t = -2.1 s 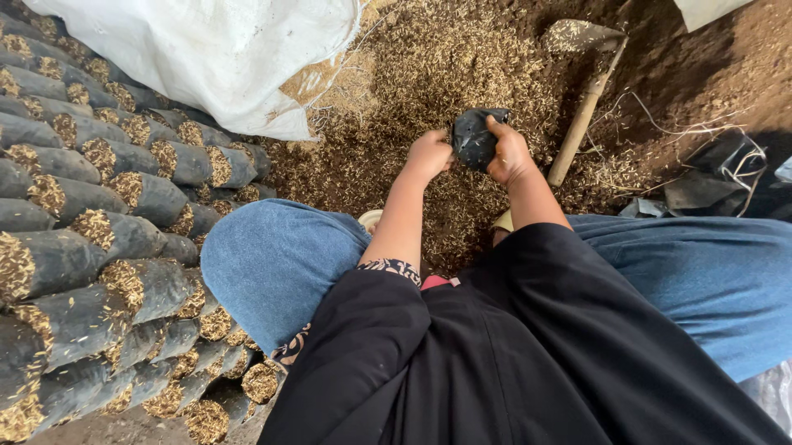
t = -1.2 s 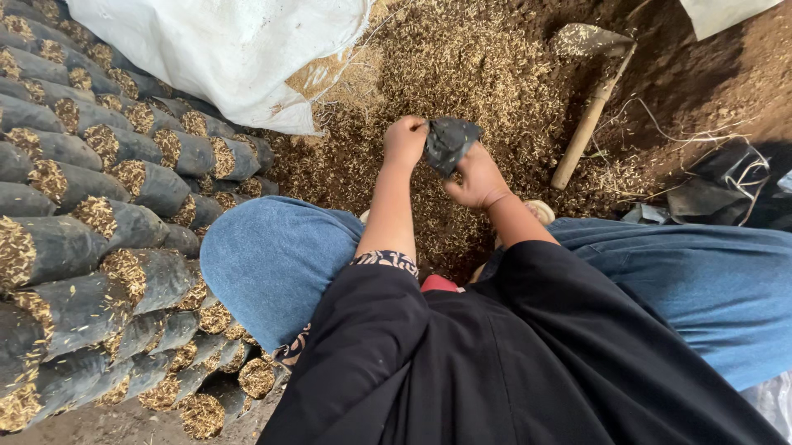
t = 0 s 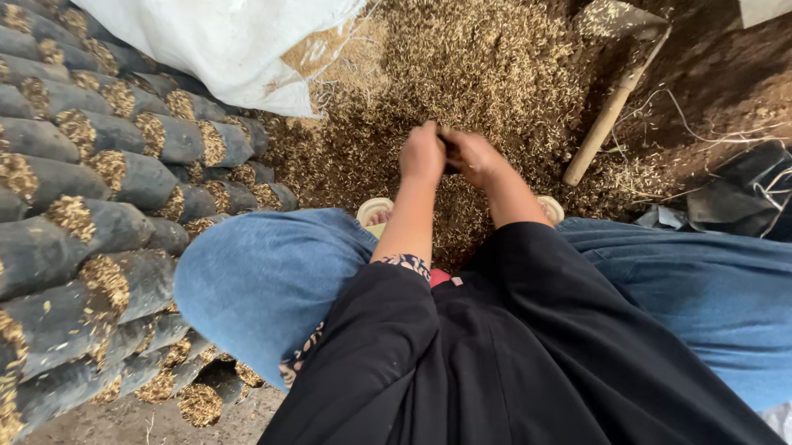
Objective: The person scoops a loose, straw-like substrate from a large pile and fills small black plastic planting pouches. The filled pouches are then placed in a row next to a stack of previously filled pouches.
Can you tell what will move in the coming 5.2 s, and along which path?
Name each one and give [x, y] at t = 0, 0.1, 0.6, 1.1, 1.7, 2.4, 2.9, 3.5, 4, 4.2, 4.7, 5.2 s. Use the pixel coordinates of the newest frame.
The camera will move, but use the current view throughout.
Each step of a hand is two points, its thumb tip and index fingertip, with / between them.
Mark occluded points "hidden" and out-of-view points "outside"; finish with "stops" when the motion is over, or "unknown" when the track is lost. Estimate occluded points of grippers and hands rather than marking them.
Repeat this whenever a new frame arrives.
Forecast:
small black plastic planting pouch: [448, 153] [440, 148] [429, 171] [429, 173] [430, 182] [427, 190] [427, 181] [427, 169] stops
left hand: [435, 136]/[434, 134] [423, 136]/[421, 136] [410, 161]/[405, 156] [415, 161]/[409, 157] [414, 169]/[410, 165] [414, 178]/[409, 177] [420, 175]/[405, 170] [421, 175]/[404, 168] [415, 172]/[406, 166] stops
right hand: [455, 123]/[443, 131] [459, 131]/[455, 124] [452, 153]/[447, 127] [449, 148]/[448, 135] [427, 142]/[431, 128] [380, 117]/[387, 83] [448, 135]/[444, 126] [463, 124]/[459, 110] [480, 159]/[473, 124] [472, 140]/[464, 112] [463, 128]/[474, 108] [434, 167]/[431, 153]

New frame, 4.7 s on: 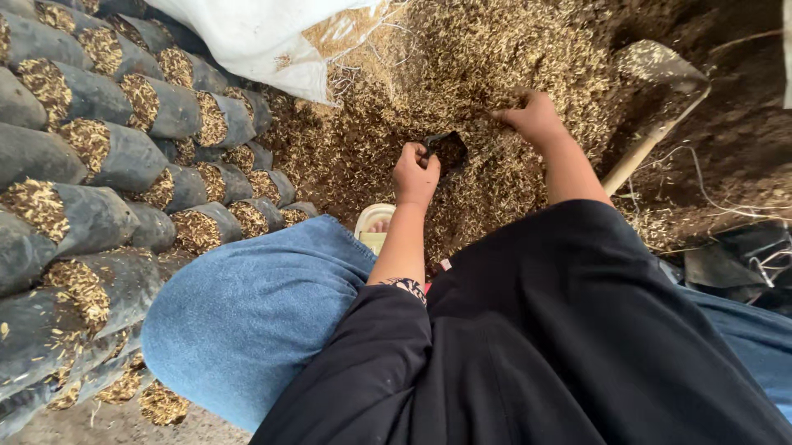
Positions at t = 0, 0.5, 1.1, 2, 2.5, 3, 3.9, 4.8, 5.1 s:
small black plastic planting pouch: [447, 151] [442, 154] [434, 167] [445, 146] [445, 152] [456, 156] [464, 158] [465, 143] [463, 148]
left hand: [435, 155]/[424, 151] [429, 151]/[423, 149] [409, 162]/[405, 161] [434, 146]/[418, 139] [433, 151]/[424, 148] [461, 175]/[457, 173] [463, 176]/[456, 176] [451, 161]/[443, 157] [452, 159]/[450, 146]
right hand: [493, 118]/[507, 98] [454, 155]/[451, 139] [456, 127]/[446, 108] [468, 99]/[466, 99] [465, 149]/[452, 135] [466, 187]/[464, 168] [475, 186]/[471, 183] [477, 167]/[465, 158] [468, 190]/[462, 167]

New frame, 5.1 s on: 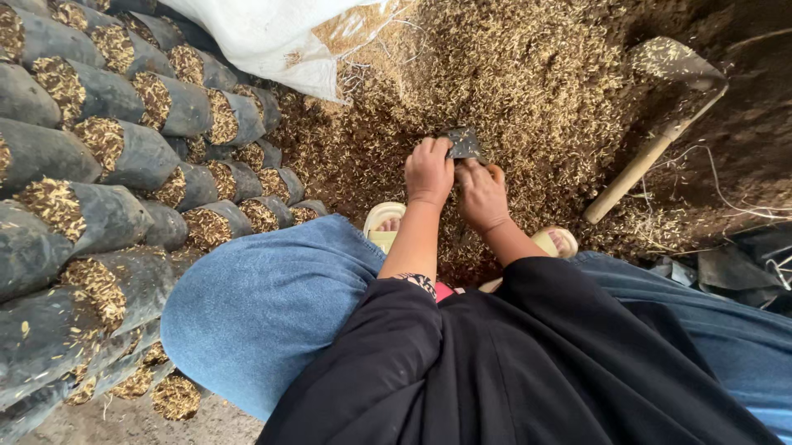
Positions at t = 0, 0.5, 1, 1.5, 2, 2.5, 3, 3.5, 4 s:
small black plastic planting pouch: [460, 146] [462, 147] [459, 147] [458, 144] [457, 133] [441, 167] [443, 166] [449, 147] [451, 150]
left hand: [449, 157]/[446, 144] [453, 155]/[451, 150] [455, 137]/[451, 133] [449, 127]/[446, 127] [444, 135]/[436, 140] [442, 144]/[442, 132] [447, 149]/[430, 119] [436, 151]/[430, 156] [438, 148]/[427, 150]
right hand: [467, 187]/[461, 164] [459, 181]/[459, 163] [468, 172]/[466, 152] [463, 162]/[458, 151] [473, 139]/[465, 158] [543, 83]/[560, 73] [526, 104]/[528, 81] [486, 117]/[487, 104] [471, 135]/[486, 116]

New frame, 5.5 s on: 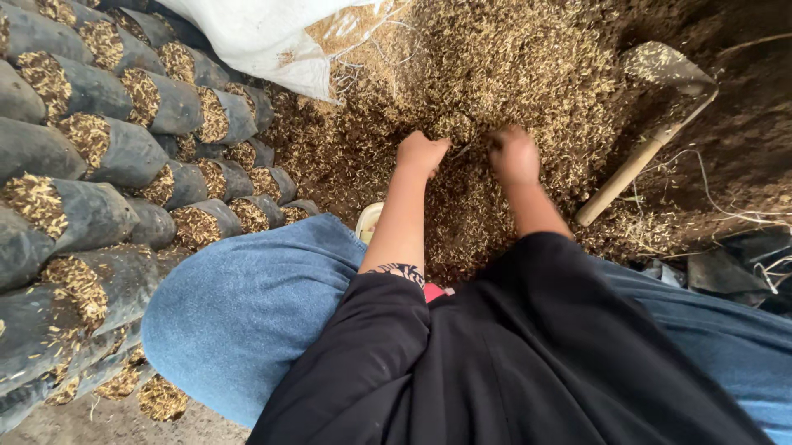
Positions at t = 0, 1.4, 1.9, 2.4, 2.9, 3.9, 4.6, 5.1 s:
small black plastic planting pouch: [453, 136] [446, 132] [445, 131] [445, 132] [448, 135] [451, 124] [443, 118] [444, 119]
left hand: [443, 142]/[427, 151] [442, 135]/[424, 133] [441, 129]/[424, 137] [433, 129]/[424, 131] [430, 132]/[425, 131] [440, 130]/[428, 145] [436, 115]/[411, 100] [430, 106]/[422, 98]
right hand: [499, 149]/[491, 131] [476, 91]/[482, 56] [507, 105]/[499, 93] [468, 136]/[448, 115] [448, 176]/[443, 134] [472, 139]/[448, 115] [501, 114]/[508, 79] [484, 111]/[477, 98]

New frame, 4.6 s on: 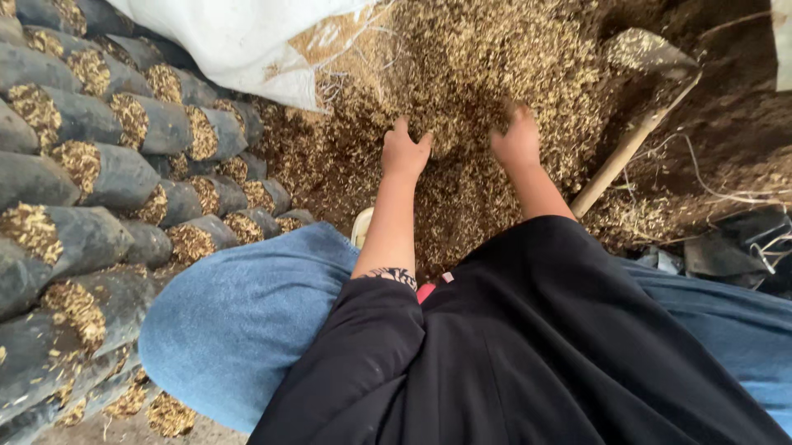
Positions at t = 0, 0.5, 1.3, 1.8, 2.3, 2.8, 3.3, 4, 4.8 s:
left hand: [429, 136]/[405, 122] [423, 128]/[415, 120] [417, 134]/[413, 134] [421, 120]/[416, 113] [426, 133]/[421, 131] [422, 129]/[409, 128] [421, 138]/[415, 139] [417, 127]/[414, 122] [427, 126]/[417, 112]
right hand: [492, 133]/[497, 100] [474, 132]/[467, 119] [449, 178]/[431, 139] [463, 137]/[443, 113] [498, 89]/[507, 63] [464, 136]/[452, 126] [452, 167]/[441, 125] [427, 159]/[430, 121] [436, 175]/[445, 128]

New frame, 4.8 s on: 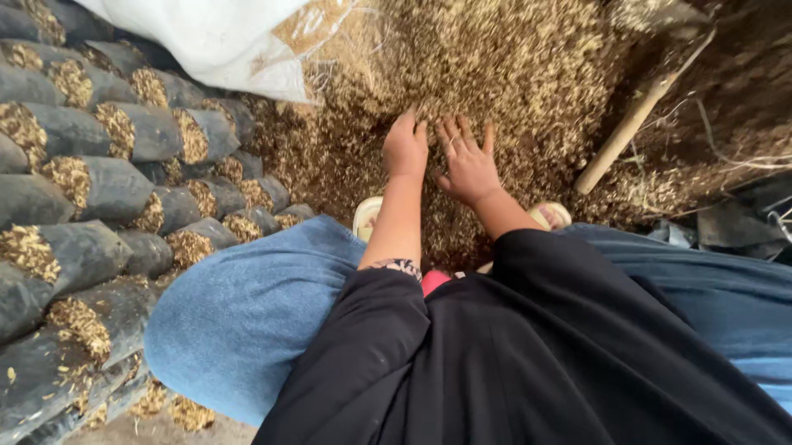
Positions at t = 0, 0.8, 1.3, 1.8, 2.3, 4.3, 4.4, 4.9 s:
small black plastic planting pouch: [438, 133] [435, 135] [438, 144] [453, 115] hidden hidden hidden hidden
left hand: [422, 126]/[412, 112] [423, 143]/[403, 116] [410, 125]/[404, 123] [427, 86]/[440, 103] [276, 167]/[283, 138] unknown
right hand: [434, 175]/[441, 127] [437, 170]/[438, 137] [447, 168]/[459, 113] [447, 144]/[469, 97] unknown

